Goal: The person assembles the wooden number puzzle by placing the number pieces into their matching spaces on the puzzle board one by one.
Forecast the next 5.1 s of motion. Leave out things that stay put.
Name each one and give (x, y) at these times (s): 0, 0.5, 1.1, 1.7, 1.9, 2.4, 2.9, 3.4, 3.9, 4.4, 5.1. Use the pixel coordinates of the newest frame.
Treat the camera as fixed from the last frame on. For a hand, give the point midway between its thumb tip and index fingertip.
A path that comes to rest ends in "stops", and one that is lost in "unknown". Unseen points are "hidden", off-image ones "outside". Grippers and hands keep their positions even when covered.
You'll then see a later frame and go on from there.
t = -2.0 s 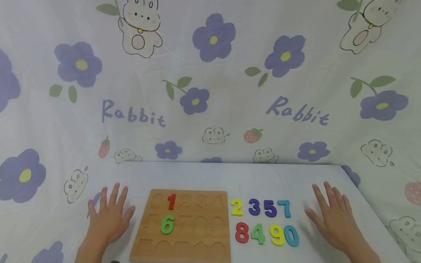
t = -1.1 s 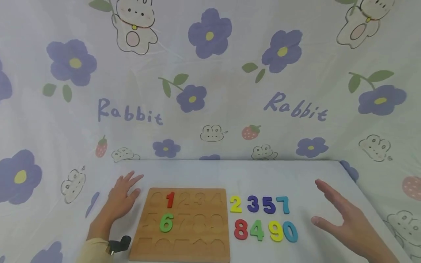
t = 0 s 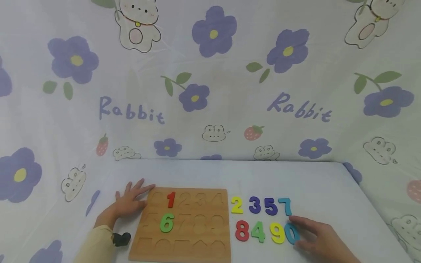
blue number 0 piece: (291, 233) (291, 233) (273, 207) (205, 178) (187, 175) (162, 181) (157, 196) stops
right hand: (285, 222) (285, 222) (270, 199) (209, 171) (193, 169) (168, 174) (161, 188) (161, 192) (170, 188) (207, 186) (261, 204)

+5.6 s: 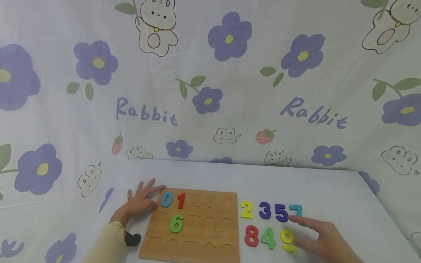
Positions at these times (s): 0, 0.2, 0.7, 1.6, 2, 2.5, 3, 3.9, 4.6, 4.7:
yellow number 9 piece: (287, 240) (287, 240) (288, 240) (284, 233) (268, 224) (244, 212) (231, 218) (226, 226) stops
right hand: (284, 220) (283, 223) (281, 228) (279, 224) (265, 215) (243, 204) (231, 210) (226, 218) (237, 210) (241, 210)

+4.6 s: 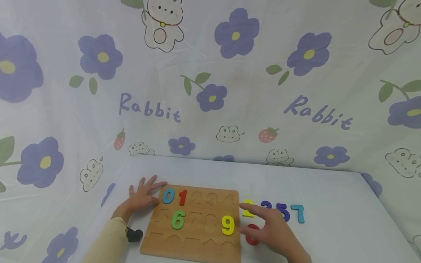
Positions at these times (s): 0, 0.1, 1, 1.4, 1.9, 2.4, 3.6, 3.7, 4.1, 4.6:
green number 4 piece: (270, 237) (270, 237) (270, 237) (270, 237) (269, 236) (269, 236) (235, 196) (234, 197) (230, 200) (228, 202)
right hand: (240, 209) (244, 209) (273, 220) (271, 222) (266, 225) (266, 226) (237, 190) (236, 190) (231, 193) (229, 195)

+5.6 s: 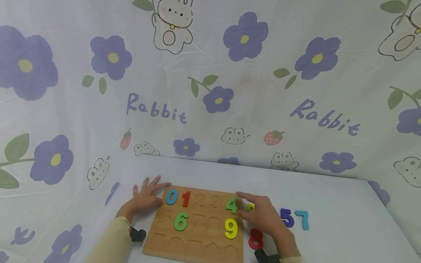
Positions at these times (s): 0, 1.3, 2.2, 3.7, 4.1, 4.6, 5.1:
red number 8 piece: (256, 239) (256, 239) (256, 239) (259, 231) (247, 223) (228, 219) (219, 224)
right hand: (237, 196) (264, 219) (258, 226) (257, 220) (247, 213) (230, 210) (220, 214)

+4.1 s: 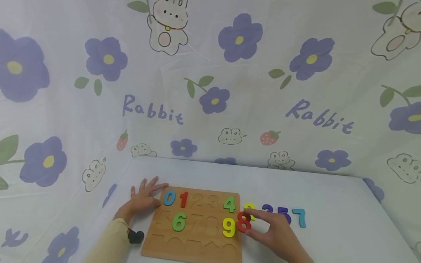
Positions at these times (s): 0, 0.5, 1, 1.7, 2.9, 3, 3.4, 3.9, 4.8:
red number 8 piece: (244, 222) (225, 219) (216, 224) (211, 226) stops
right hand: (244, 212) (227, 209) (218, 214) (212, 218) (279, 206) (287, 206) (307, 208) (304, 208) (295, 207)

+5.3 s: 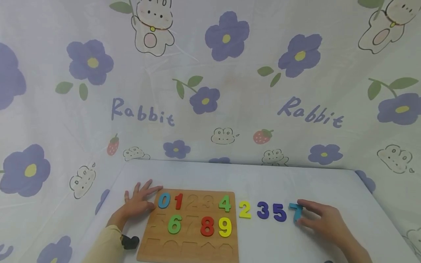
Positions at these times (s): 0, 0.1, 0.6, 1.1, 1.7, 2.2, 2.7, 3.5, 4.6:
blue number 7 piece: (297, 211) (297, 210) (283, 211) (248, 209) (213, 209) (198, 217) (193, 223) stops
right hand: (292, 204) (292, 203) (279, 203) (248, 200) (215, 201) (201, 208) (195, 216) (199, 209) (271, 201)

